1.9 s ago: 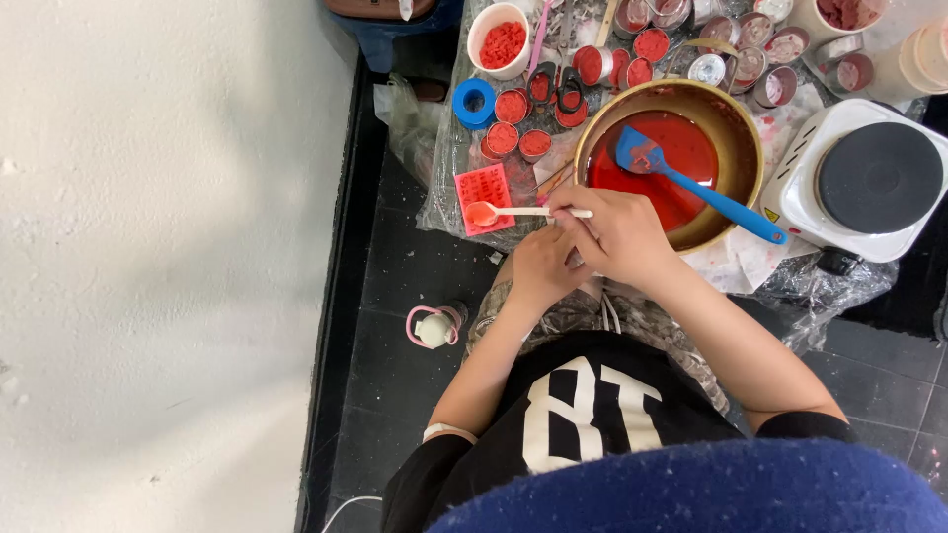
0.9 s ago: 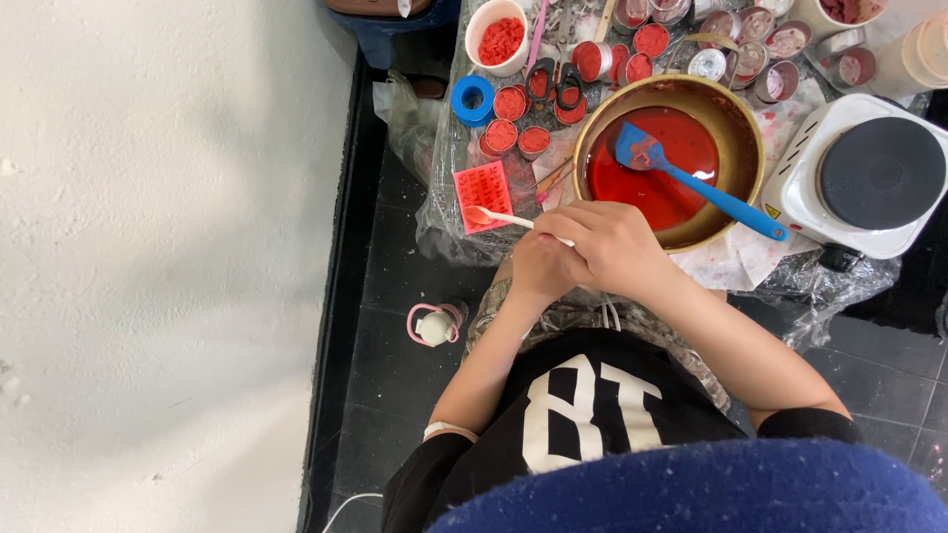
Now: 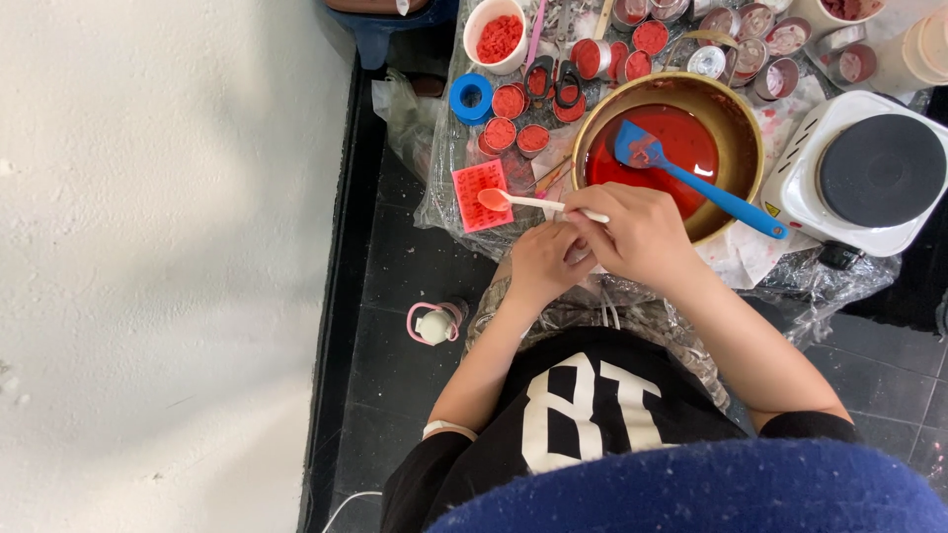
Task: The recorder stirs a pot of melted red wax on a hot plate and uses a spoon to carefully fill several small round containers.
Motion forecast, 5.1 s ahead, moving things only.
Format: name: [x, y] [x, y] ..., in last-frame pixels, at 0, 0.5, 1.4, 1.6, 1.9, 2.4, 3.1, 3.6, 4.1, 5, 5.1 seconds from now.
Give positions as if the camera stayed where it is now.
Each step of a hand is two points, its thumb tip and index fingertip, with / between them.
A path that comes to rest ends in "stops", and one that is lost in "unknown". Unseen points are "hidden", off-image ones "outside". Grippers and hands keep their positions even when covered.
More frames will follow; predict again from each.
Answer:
white plastic spoon with red-stained bowl: [535, 203] [553, 202] [711, 198] [740, 211] [743, 182] [644, 7] outside outside stops
blue silicone spatula: [696, 184] [696, 184] [696, 184] [696, 184] [696, 184] [696, 184] [696, 184] [696, 184] [727, 211] [742, 206] [753, 208]
left hand: [595, 250]/[576, 246] [599, 247]/[577, 247] [602, 251]/[577, 253] [605, 250]/[577, 255] [606, 254]/[578, 254] [603, 258]/[577, 257] [579, 255]/[568, 247] [532, 201]/[528, 194] [578, 172]/[564, 173] [564, 160]/[556, 160] [593, 173]/[579, 172]
right hand: [570, 216]/[571, 206] [593, 217]/[595, 210] [795, 234]/[783, 230] [808, 242]/[794, 243] [824, 208]/[800, 206] [649, 69]/[646, 40] [593, 134]/[604, 87] [757, 247]/[777, 245] [763, 260]/[777, 236] [795, 251]/[799, 231] [818, 241]/[796, 228]

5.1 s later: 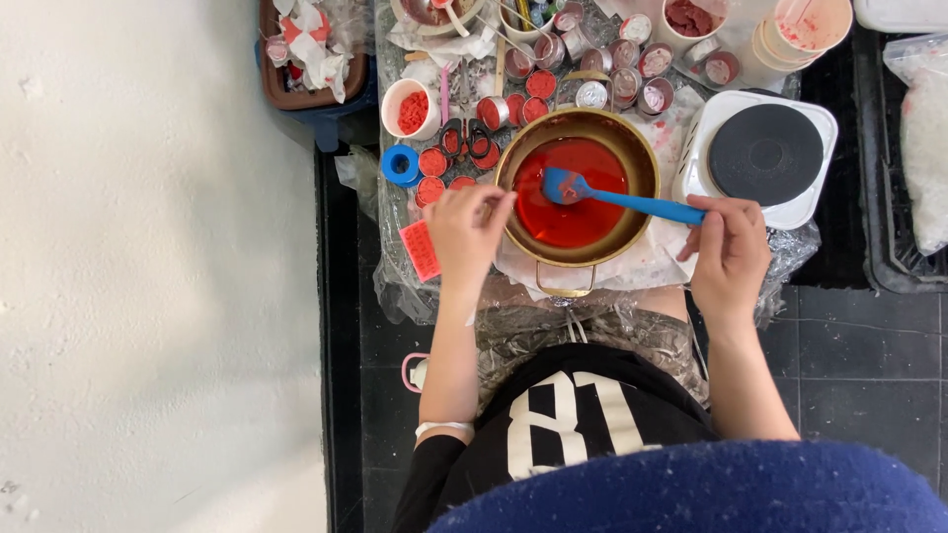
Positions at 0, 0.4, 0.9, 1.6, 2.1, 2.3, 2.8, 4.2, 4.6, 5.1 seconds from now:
blue silicone spatula: [621, 200] [627, 182] [613, 224] [604, 240] [581, 235] [607, 257] [549, 248] [643, 179] [596, 157] [579, 184]
left hand: [509, 196]/[498, 198] [507, 212]/[515, 199] [486, 222]/[479, 202] [495, 226]/[488, 214] [495, 225]/[495, 224] [495, 224]/[495, 225] [494, 223]/[495, 224] [500, 234]/[489, 244] [497, 231]/[490, 235] [496, 227]/[487, 238]
right hand: [713, 212]/[693, 204] [653, 192]/[676, 177] [636, 232]/[639, 219] [627, 235]/[630, 236] [596, 240]/[596, 239] [635, 248]/[628, 260] [576, 236]/[565, 249] [661, 177]/[671, 170] [623, 152]/[623, 135] [615, 167]/[608, 151]

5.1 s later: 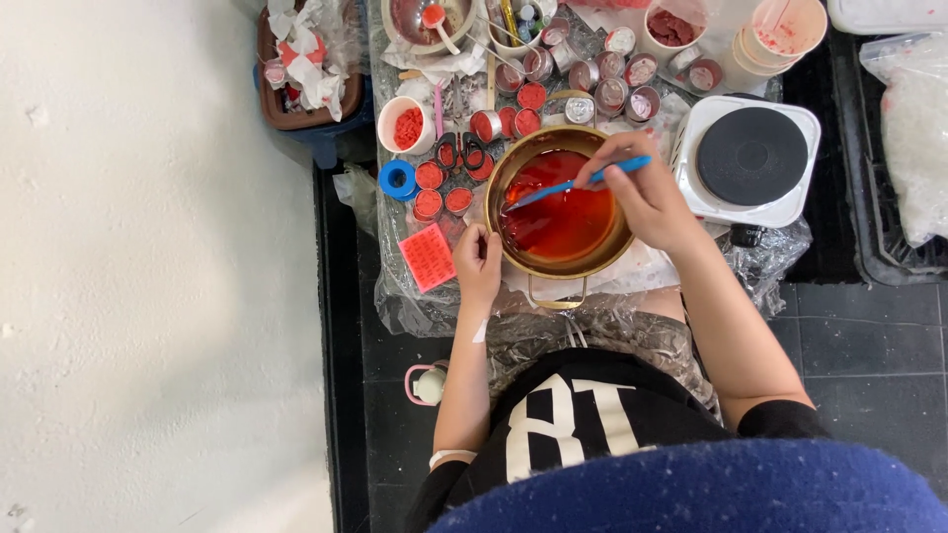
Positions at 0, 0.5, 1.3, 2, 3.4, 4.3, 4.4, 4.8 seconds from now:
blue silicone spatula: [575, 184] [643, 163] [606, 224] [592, 245] [573, 202] [586, 186] [589, 195] [657, 162]
left hand: [495, 233]/[487, 245] [494, 232]/[488, 246] [498, 233]/[489, 247] [499, 232]/[490, 245] [513, 240]/[500, 252] [508, 232]/[487, 197] stops
right hand: [610, 170]/[603, 154] [651, 153]/[659, 147] [610, 237]/[621, 230] [596, 263]/[603, 259] [585, 207]/[570, 214] [593, 200]/[598, 187] [596, 209]/[603, 196] [666, 149]/[670, 143]

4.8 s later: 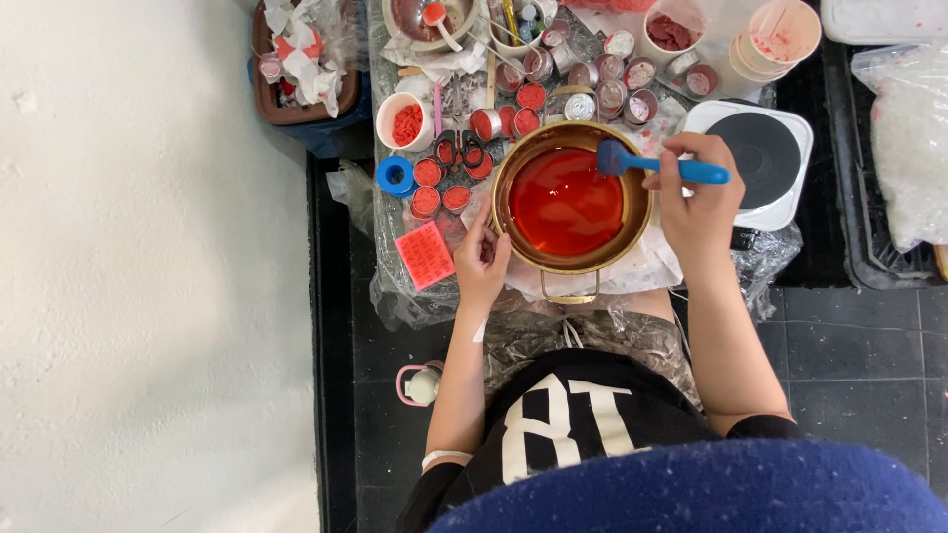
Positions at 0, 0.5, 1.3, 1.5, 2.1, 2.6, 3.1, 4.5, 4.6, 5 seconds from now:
blue silicone spatula: [658, 166] [583, 158] [589, 215] [643, 185] [651, 198] [626, 207] [655, 184] [563, 182] [560, 198] [633, 177]
right hand: [667, 153]/[670, 147] [584, 158]/[592, 156] [587, 202]/[586, 214] [652, 169]/[643, 176] [665, 182]/[650, 204] [630, 200]/[625, 216] [660, 179]/[666, 179] [569, 184]/[564, 183] [565, 199]/[562, 201] [641, 170]/[635, 164]

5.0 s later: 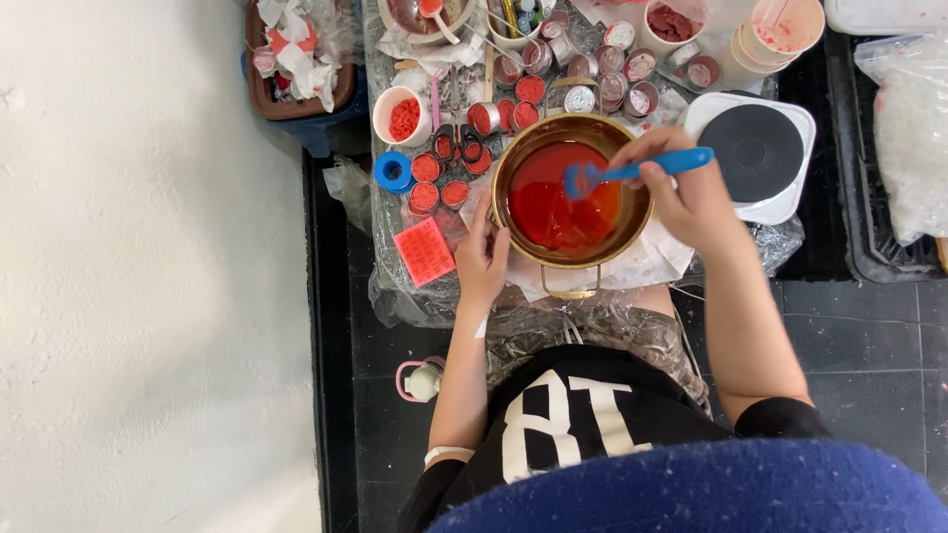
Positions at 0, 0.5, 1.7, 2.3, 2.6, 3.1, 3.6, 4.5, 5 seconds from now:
blue silicone spatula: [637, 170] [642, 159] [599, 235] [657, 221] [648, 228] [643, 202] [654, 224] [630, 210] [576, 226]
left hand: [503, 229]/[483, 190] [553, 264]/[483, 187] [555, 261]/[493, 189] [555, 260]/[493, 189] [557, 260]/[493, 190] [558, 261]/[495, 190] [556, 260]/[493, 191] [554, 262]/[492, 193] [518, 243]/[498, 206]
right hand: [645, 162]/[639, 157] [644, 164]/[641, 157] [631, 249]/[613, 252] [682, 201]/[671, 241] [678, 192]/[673, 238] [649, 199]/[640, 227] [679, 188]/[676, 234] [645, 194]/[646, 232] [565, 270]/[571, 245]

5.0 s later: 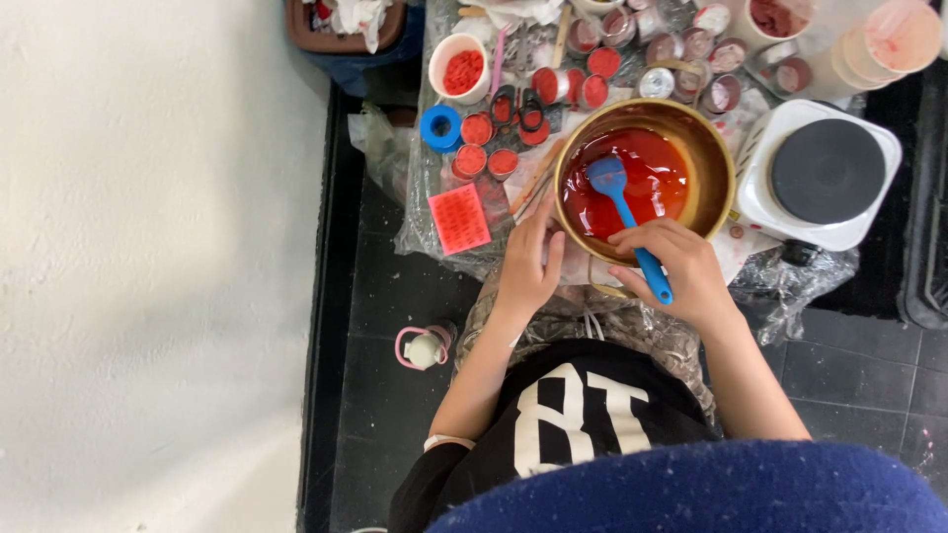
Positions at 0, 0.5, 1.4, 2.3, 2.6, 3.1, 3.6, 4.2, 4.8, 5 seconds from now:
blue silicone spatula: [631, 227] [623, 225] [657, 170] [705, 216] [669, 243] [696, 243] [711, 238] [667, 230] [680, 215] [696, 236]
brass pot with two handles: [644, 182] [635, 178] [628, 183] [622, 186] [620, 187] [620, 194] stops
left hand: [560, 235]/[547, 194] [555, 234]/[548, 198] [547, 218]/[529, 180] [547, 220]/[535, 192] [545, 221]/[531, 193] [543, 223]/[530, 196] stops
right hand: [611, 270]/[622, 246] [614, 329]/[609, 249] [696, 182]/[702, 169] [735, 184]/[711, 204] [674, 224]/[668, 234] [706, 223]/[693, 233] [737, 210]/[718, 230] [666, 239]/[669, 238] [677, 208]/[672, 215] [717, 204]/[694, 226]

